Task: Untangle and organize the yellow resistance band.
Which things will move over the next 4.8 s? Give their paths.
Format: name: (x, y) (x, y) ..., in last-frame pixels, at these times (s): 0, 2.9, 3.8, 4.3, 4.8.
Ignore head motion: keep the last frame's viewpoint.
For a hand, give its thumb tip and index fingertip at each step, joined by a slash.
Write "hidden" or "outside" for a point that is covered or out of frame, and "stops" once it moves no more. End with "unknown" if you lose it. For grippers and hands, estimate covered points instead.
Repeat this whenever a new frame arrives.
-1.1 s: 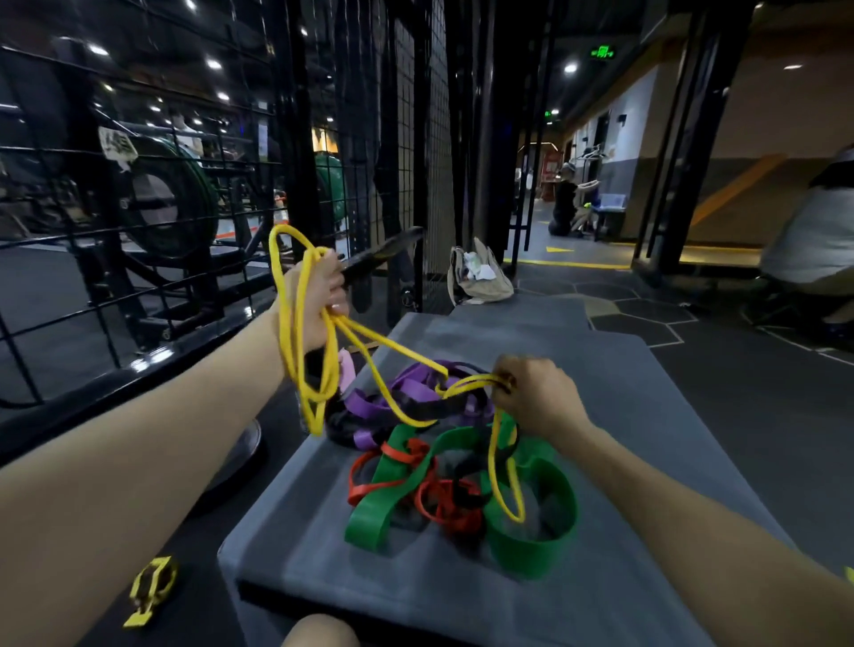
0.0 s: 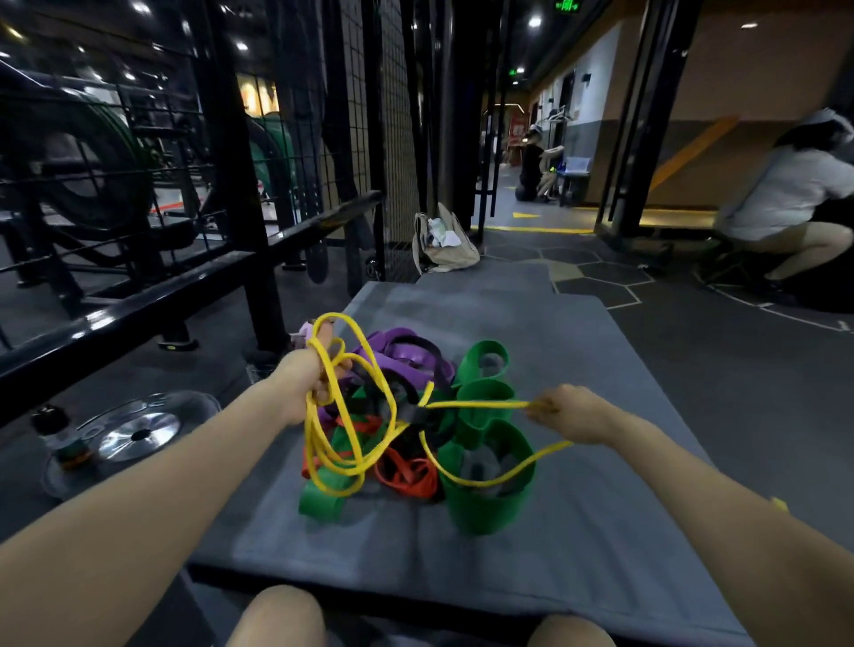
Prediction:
yellow resistance band: (374, 407) (242, 359) (376, 269) (423, 270) (446, 282)
black resistance band: (414, 414) (324, 460) (447, 408) stops
left hand: (327, 320)/(340, 352) (205, 224)/(241, 262) (348, 219)/(334, 230) (395, 231)/(400, 241) (393, 268)/(404, 274)
right hand: (522, 414)/(546, 425) (326, 422)/(307, 420) (399, 208)/(410, 243) (440, 301)/(458, 316) (527, 226)/(540, 250)

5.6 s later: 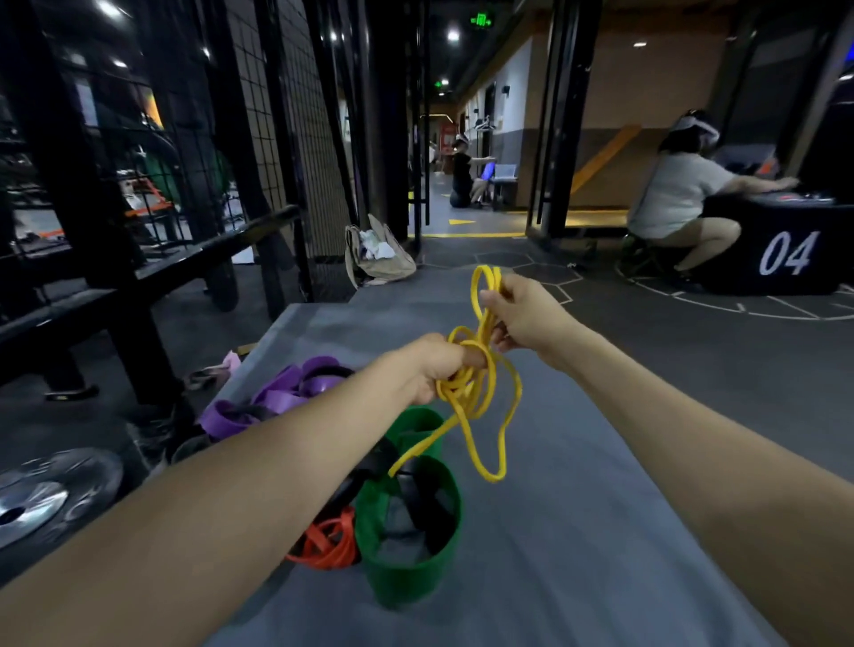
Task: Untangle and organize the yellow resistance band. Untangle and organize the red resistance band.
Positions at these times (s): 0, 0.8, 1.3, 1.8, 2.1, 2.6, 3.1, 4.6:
yellow resistance band: (474, 374) (481, 415) (462, 444) (471, 440) (477, 374) (508, 290) (496, 346) (488, 360)
black resistance band: (367, 474) (367, 474) (299, 471) (279, 404) (325, 425) hidden hidden (298, 475)
left hand: (485, 368)/(480, 367) (456, 414)/(442, 393) (390, 480)/(382, 477) (284, 340)/(294, 354) (353, 345)/(331, 373) (458, 314)/(452, 308) (448, 351)/(443, 345) (288, 499)/(283, 486)
right hand: (481, 291)/(489, 306) (472, 385)/(481, 389) (459, 415)/(471, 419) (470, 406)/(484, 412) (477, 336)/(499, 342) (506, 286)/(510, 271) (485, 368)/(496, 337) (315, 496)/(326, 468)

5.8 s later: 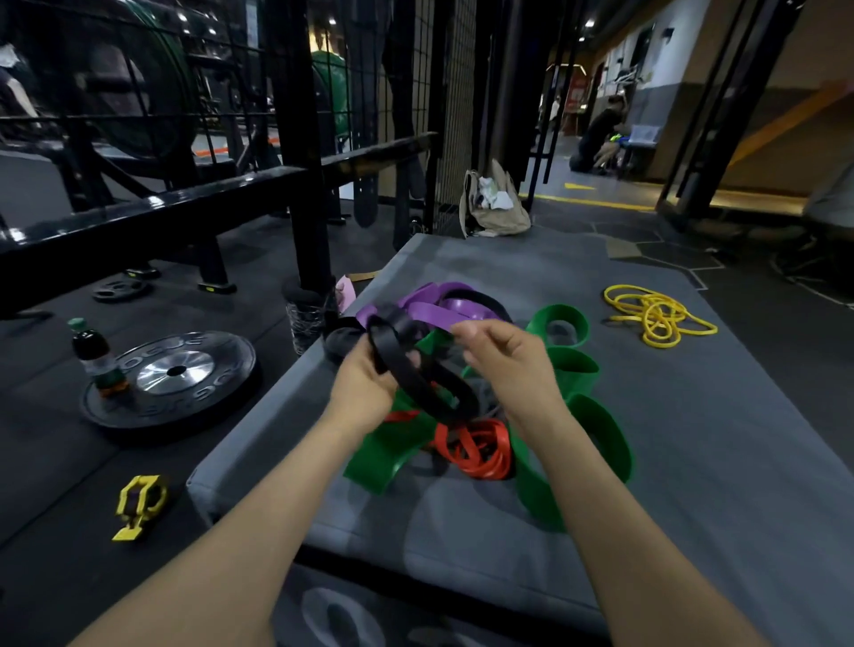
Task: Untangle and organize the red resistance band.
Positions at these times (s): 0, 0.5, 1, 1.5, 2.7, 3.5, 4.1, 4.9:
red resistance band: (474, 446) (474, 446) (474, 446) (462, 449) (528, 392) (466, 398) (465, 410) (464, 416)
black resistance band: (414, 363) (313, 342) (316, 360) (385, 397) (370, 427) stops
left hand: (410, 360)/(410, 340) (308, 342)/(304, 348) (319, 374)/(292, 376) (351, 388)/(377, 351) (513, 425)/(508, 392) (463, 382)/(441, 399) (461, 383)/(441, 416) (465, 379)/(464, 396)
right hand: (456, 333)/(448, 334) (453, 353)/(472, 383) (458, 383)/(448, 358) (463, 473)/(479, 427) (511, 367)/(508, 384) (471, 381)/(475, 340) (472, 400)/(472, 378) (477, 393)/(465, 361)

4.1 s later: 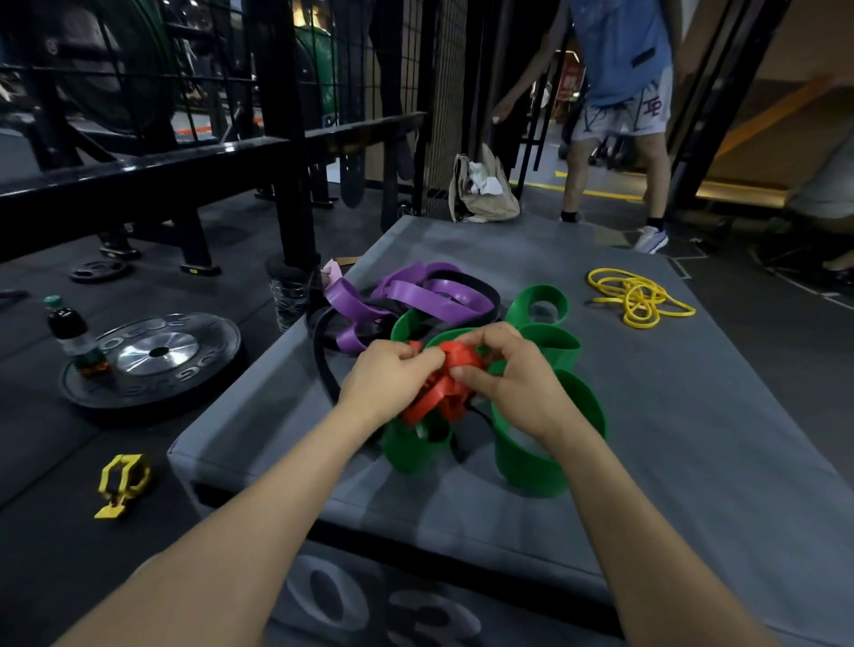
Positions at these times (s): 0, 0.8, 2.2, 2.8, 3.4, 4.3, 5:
red resistance band: (444, 378) (443, 384) (467, 375) (478, 385) (441, 380) (462, 357) (429, 393)
green resistance band: (531, 420) (531, 420) (531, 420) (482, 386) (457, 356) (427, 367) (485, 345)
left hand: (442, 354)/(422, 386) (446, 350)/(445, 368) (452, 362)/(466, 342) (414, 443)/(399, 375) (332, 370)/(327, 325) (372, 405)/(332, 344) (375, 281)/(372, 281)
right hand: (452, 369)/(451, 346) (457, 364)/(446, 333) (452, 352)/(460, 339) (506, 339)/(509, 354) (451, 386)/(449, 364) (482, 311)/(470, 309) (463, 349)/(469, 382)

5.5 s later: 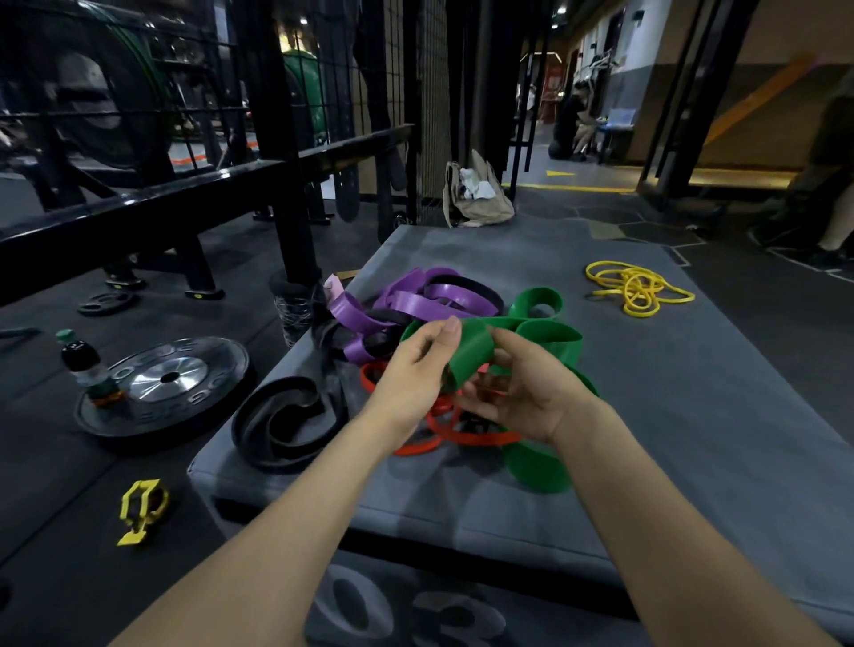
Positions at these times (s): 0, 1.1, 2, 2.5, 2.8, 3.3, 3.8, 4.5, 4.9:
red resistance band: (447, 424) (440, 390) (329, 375) (309, 392) (321, 375) (370, 274) (379, 277) (321, 226) (409, 270)
green resistance band: (507, 354) (522, 347) (508, 385) (489, 352) stops
left hand: (460, 317)/(483, 332) (388, 370)/(388, 365) (279, 284)/(287, 281) (269, 292)/(272, 289) (285, 285)/(288, 282) (350, 213)/(344, 235) (400, 222)/(386, 272) outside (325, 164)/(325, 191)
right hand: (471, 330)/(459, 348) (510, 318)/(516, 329) (510, 411)/(527, 388) (420, 400)/(419, 377) (423, 391)/(420, 377) (432, 211)/(430, 210) (439, 212)/(404, 182) (334, 338)/(314, 292) (436, 236)/(422, 236)

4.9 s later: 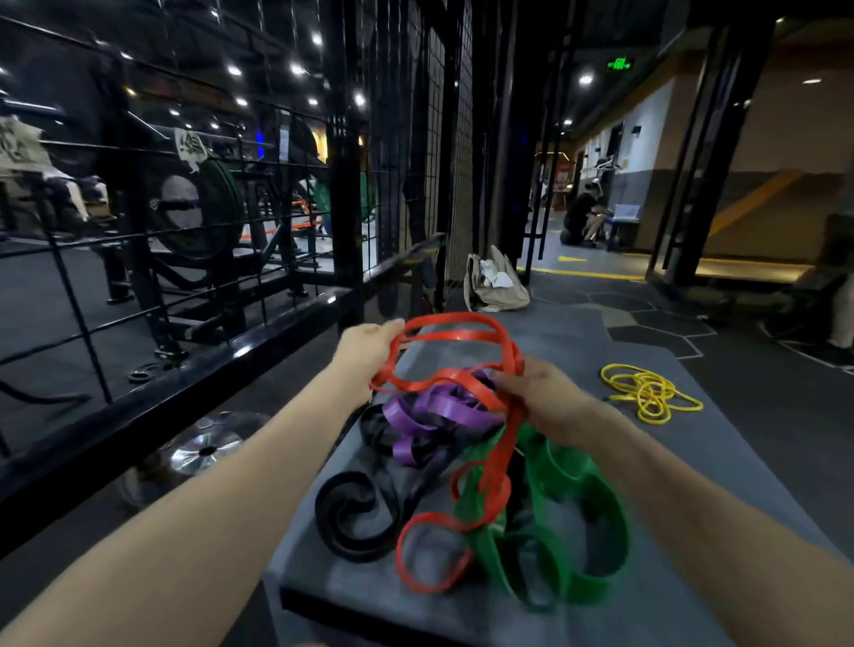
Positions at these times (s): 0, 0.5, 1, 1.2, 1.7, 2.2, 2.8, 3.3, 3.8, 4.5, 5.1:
red resistance band: (474, 420) (469, 446) (461, 470) (466, 475) (408, 486) (434, 485) (436, 514) (445, 519) (477, 500) (515, 416) (537, 418)
left hand: (402, 320)/(403, 342) (491, 373)/(491, 386) (501, 392)/(495, 402) (487, 438)/(489, 429) (412, 440)/(412, 442) (414, 457)/(414, 442) (434, 476)/(457, 474) (472, 499)/(450, 491) (413, 493)/(414, 486) (534, 419)/(519, 410) (473, 472)/(470, 486)
right hand: (485, 379)/(476, 382) (494, 367)/(494, 379) (467, 385)/(472, 390) (457, 405)/(467, 410) (449, 510)/(489, 529) (484, 422)/(466, 411) (434, 457)/(421, 440) (442, 467)/(471, 491) (497, 455)/(514, 470) (543, 323)/(548, 341) (620, 356)/(617, 367)

